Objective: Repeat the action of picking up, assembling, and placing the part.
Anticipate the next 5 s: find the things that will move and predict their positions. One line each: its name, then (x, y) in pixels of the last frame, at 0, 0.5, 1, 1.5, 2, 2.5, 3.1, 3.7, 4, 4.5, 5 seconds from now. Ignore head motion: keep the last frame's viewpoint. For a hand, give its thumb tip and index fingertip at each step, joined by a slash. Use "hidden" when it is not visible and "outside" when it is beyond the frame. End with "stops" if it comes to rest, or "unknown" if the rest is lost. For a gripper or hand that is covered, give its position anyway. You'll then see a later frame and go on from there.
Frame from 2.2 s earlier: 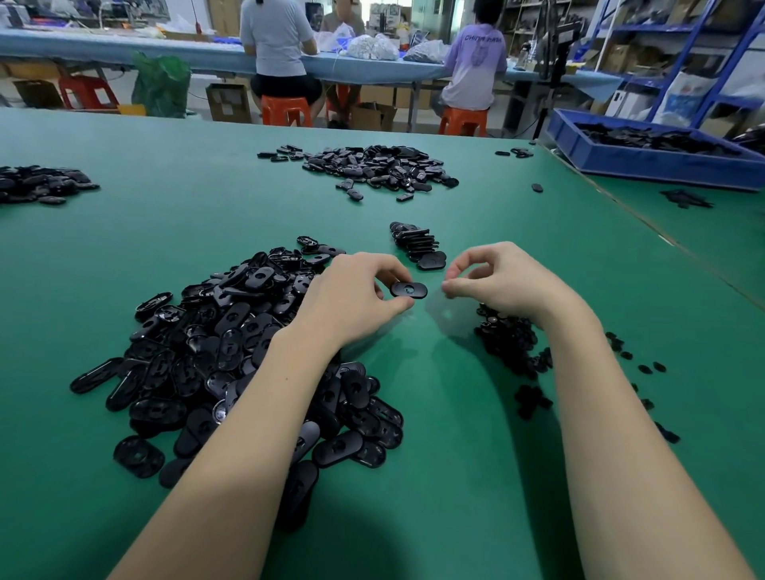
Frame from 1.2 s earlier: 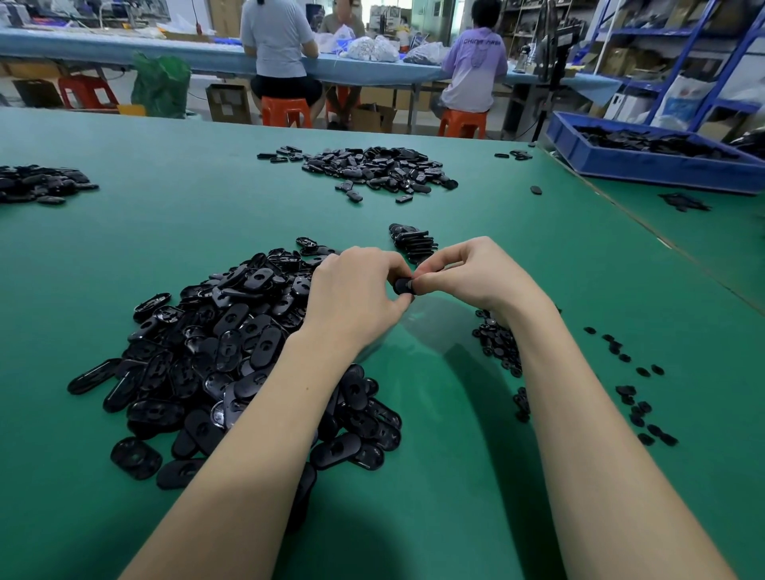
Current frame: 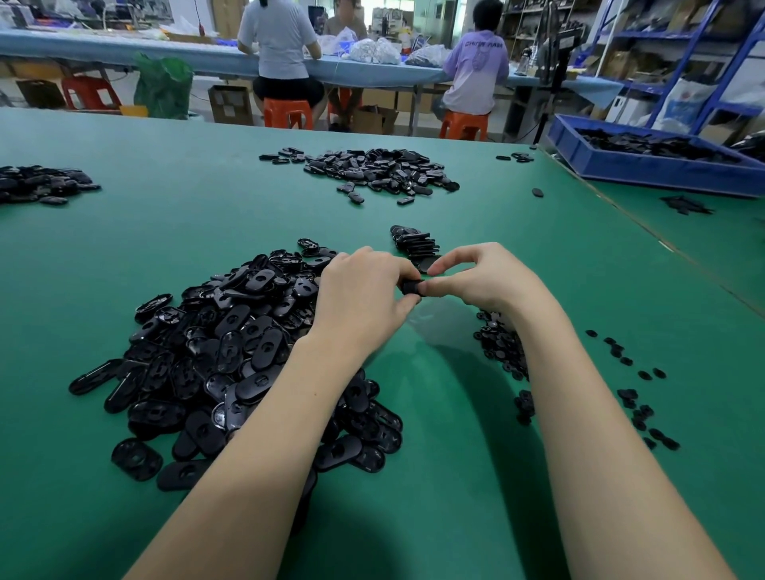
black oval plastic plate: (410, 287) (408, 277) (401, 268) (401, 268) (393, 271) (424, 261) (419, 266) (430, 266) stops
black oval plastic plate: hidden hidden hidden hidden hidden hidden (356, 288) (361, 297) (364, 299) (375, 282) (407, 285)
left hand: (425, 283)/(422, 270) (413, 287)/(420, 278) (401, 280)/(408, 271) (406, 278)/(411, 270) (391, 272)/(387, 259) (389, 286)/(389, 286) (331, 262)/(367, 265) (362, 299)/(368, 281) (365, 297)/(377, 292) (389, 289)/(383, 262) (402, 299)/(408, 278)
right hand: (410, 282)/(429, 276) (410, 282)/(425, 283) (409, 273)/(419, 274) (412, 277)/(425, 276) (405, 280)/(407, 266) (436, 261)/(436, 254) (430, 271)/(425, 269) (405, 293)/(402, 296) (403, 295)/(399, 299) (390, 281)/(392, 281) (470, 274)/(466, 279)

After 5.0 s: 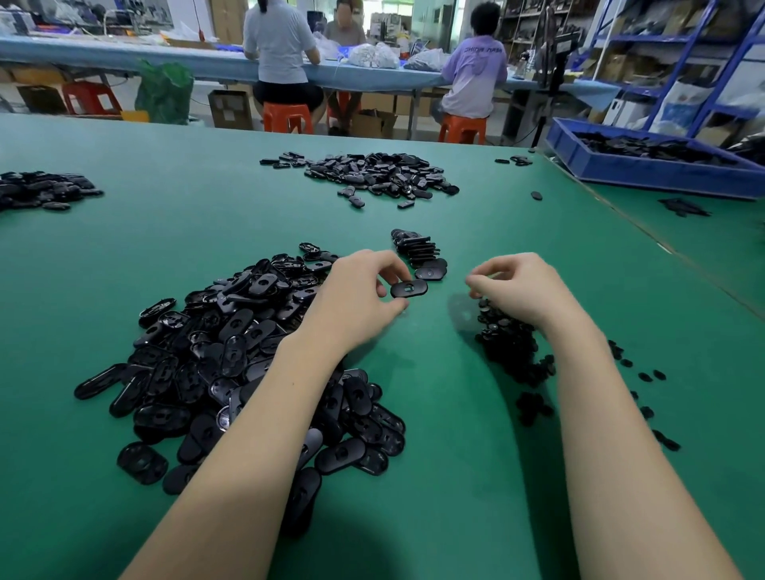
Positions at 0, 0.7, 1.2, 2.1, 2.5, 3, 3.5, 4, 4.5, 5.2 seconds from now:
black oval plastic plate: (409, 288) (406, 288) (420, 287) (431, 323) (432, 328) (423, 311) (415, 273) (418, 269) (415, 269) (400, 288)
small black round cap: hidden hidden (424, 281) (425, 298) (439, 285) (444, 283) (426, 279) (424, 272) hidden hidden
left hand: (403, 302)/(409, 281) (408, 302)/(403, 281) (423, 299)/(418, 269) (410, 316)/(411, 306) (417, 322)/(422, 323) (410, 305)/(417, 306) (412, 280)/(411, 262) (415, 270)/(414, 261) (411, 274)/(408, 265) (405, 291)/(402, 285)
right hand: (471, 277)/(466, 283) (458, 294)/(462, 297) (423, 280)/(421, 282) (424, 295)/(425, 298) (440, 284)/(440, 283) (443, 285)/(440, 279) (426, 286)/(428, 282) (423, 272)/(426, 271) (420, 267)/(431, 268) (409, 289)/(419, 289)

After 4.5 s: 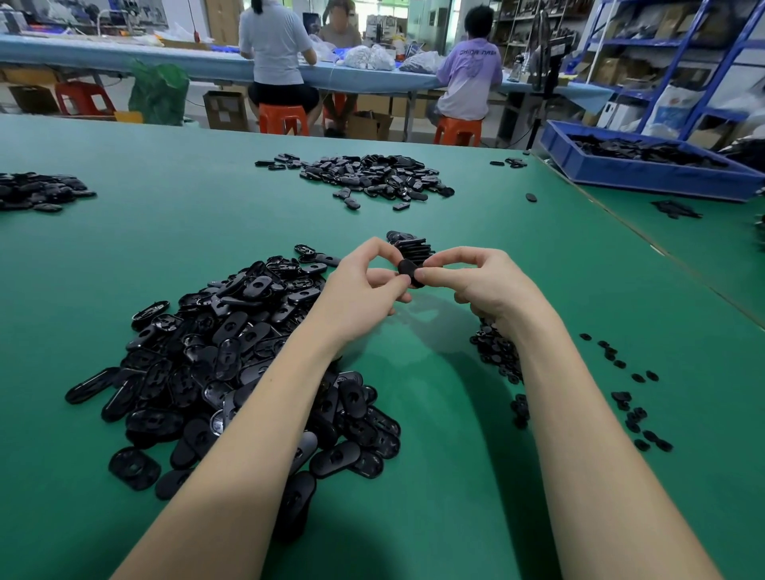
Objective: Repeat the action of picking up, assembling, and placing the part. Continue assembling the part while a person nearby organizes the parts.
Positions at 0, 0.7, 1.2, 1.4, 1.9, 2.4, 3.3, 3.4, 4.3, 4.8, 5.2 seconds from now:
black oval plastic plate: (410, 271) (395, 290) (396, 287) (398, 292) (394, 294) (422, 266) (426, 274) stops
black oval plastic plate: hidden hidden hidden hidden hidden hidden (341, 310) (341, 311) (392, 286) (398, 302) (399, 301)
left hand: (406, 276)/(403, 267) (400, 293)/(397, 287) (401, 290)/(397, 288) (403, 296)/(397, 293) (399, 295)/(391, 294) (389, 302)/(386, 301) (352, 312)/(344, 291) (353, 317)/(347, 294) (382, 287)/(393, 269) (399, 309)/(388, 294) (401, 310)/(386, 293)
right hand: (415, 269)/(426, 270) (404, 291)/(414, 291) (405, 292)/(416, 294) (406, 296)/(416, 297) (401, 299)/(409, 290) (433, 275)/(431, 263) (399, 301)/(393, 294) (398, 301)/(392, 297) (394, 299)/(396, 289) (480, 295)/(477, 291) (466, 293)/(472, 296)

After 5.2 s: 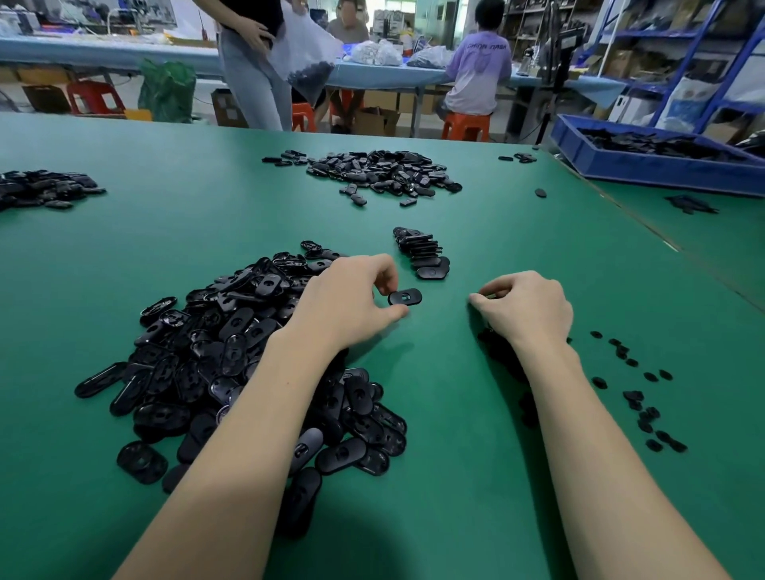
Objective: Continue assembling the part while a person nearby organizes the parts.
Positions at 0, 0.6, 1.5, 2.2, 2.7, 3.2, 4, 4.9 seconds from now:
black oval plastic plate: (405, 298) (403, 290) (419, 325) (418, 321) (423, 300) (418, 296) (417, 295) (406, 301)
left hand: (408, 306)/(392, 290) (410, 297)/(386, 287) (424, 331)/(414, 315) (402, 318)/(410, 313) (415, 310)/(412, 297) (409, 307)/(417, 285) (424, 305)/(425, 290) (409, 307)/(413, 300)
right hand: (474, 290)/(480, 293) (445, 273)/(446, 277) (426, 295)/(424, 296) (425, 297)/(432, 294) (427, 292)/(430, 291) (425, 297)/(427, 292) (416, 303)/(424, 296) (415, 310)/(423, 308)

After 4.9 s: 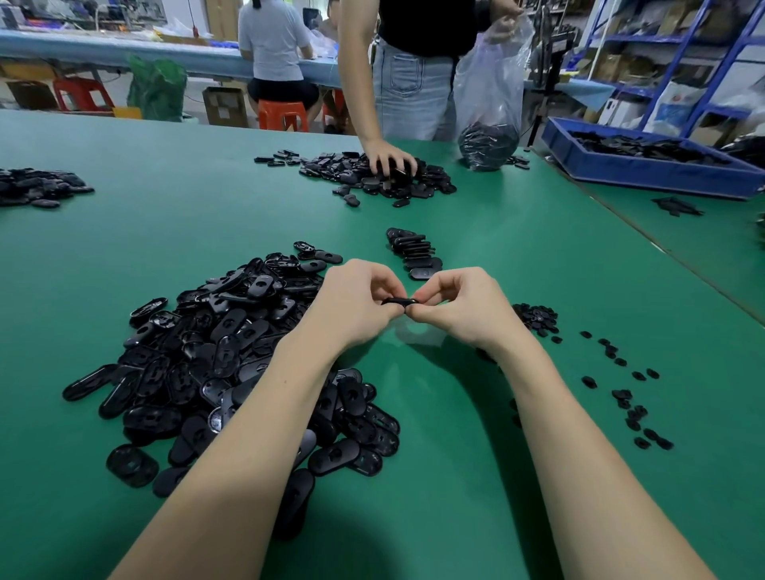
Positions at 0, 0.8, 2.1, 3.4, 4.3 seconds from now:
black oval plastic plate: (399, 301) (403, 309) (424, 255) hidden hidden
black oval plastic plate: hidden hidden hidden (402, 277) (402, 301)
left hand: (402, 307)/(407, 301) (403, 316)/(408, 309) (399, 312)/(393, 309) (375, 284)/(385, 284) (398, 306)/(413, 289)
right hand: (408, 310)/(416, 308) (409, 317)/(417, 314) (433, 257)/(431, 245) (400, 280)/(410, 275) (467, 302)/(469, 300)

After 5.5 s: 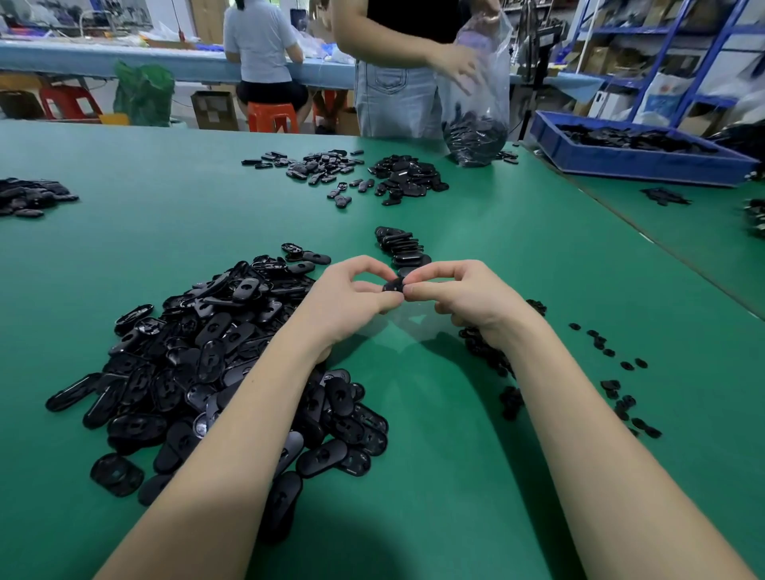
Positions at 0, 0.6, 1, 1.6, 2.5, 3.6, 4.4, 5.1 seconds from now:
black oval plastic plate: (396, 286) (393, 296) (393, 290) (390, 289) (386, 296) (410, 272) (410, 272) hidden
black oval plastic plate: (317, 258) (317, 258) (317, 258) (317, 258) (317, 258) (317, 258) (359, 271) (401, 283)
left hand: (401, 295)/(396, 281) (392, 307)/(397, 283) (403, 307)/(395, 286) (394, 297)/(401, 285) (388, 300)/(389, 295) (385, 306)/(383, 308) (314, 255)/(323, 253) (410, 286)/(410, 274)
right hand: (401, 292)/(405, 289) (406, 290)/(408, 287) (398, 295)/(403, 293) (395, 295)/(413, 295) (395, 302)/(405, 302) (417, 251)/(422, 243) (406, 286)/(404, 291) (411, 278)/(412, 285)

